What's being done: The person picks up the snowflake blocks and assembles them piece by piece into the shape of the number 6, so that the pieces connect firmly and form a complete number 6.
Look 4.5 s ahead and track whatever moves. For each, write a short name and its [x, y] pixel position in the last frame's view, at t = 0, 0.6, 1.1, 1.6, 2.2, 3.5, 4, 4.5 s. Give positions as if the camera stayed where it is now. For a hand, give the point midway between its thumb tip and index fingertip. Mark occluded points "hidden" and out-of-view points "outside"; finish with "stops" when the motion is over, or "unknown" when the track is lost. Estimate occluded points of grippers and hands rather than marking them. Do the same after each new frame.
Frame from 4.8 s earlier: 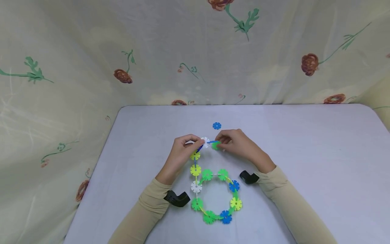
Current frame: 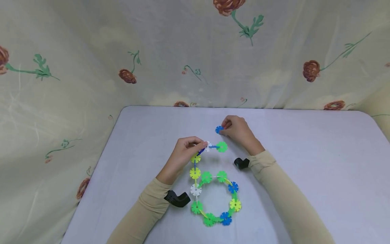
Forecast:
green snowflake block: [222, 147] [222, 146] [221, 145] [221, 145] [219, 146] [221, 143] [223, 144] [227, 138]
blue snowflake block: [219, 130] [227, 137] [231, 144] [229, 145] [227, 146] [230, 143] [231, 145] [233, 137]
multicolored 6-shaped snowflake block assembly: [211, 184] [211, 184] [211, 183] [211, 183] [209, 182] [211, 182] [212, 181] [217, 170]
right hand: [224, 130] [232, 136] [235, 144] [233, 145] [232, 147] [234, 156] [230, 176] [234, 165]

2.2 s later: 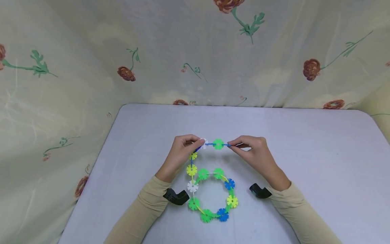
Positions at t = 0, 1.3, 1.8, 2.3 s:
green snowflake block: [218, 144] [221, 142] [222, 143] [226, 136]
blue snowflake block: [227, 144] [229, 142] [230, 144] [233, 136]
multicolored 6-shaped snowflake block assembly: [208, 180] [210, 180] [211, 180] [216, 169]
left hand: [207, 142] [209, 141] [211, 144] [214, 137]
right hand: [232, 146] [233, 155] [229, 175] [233, 164]

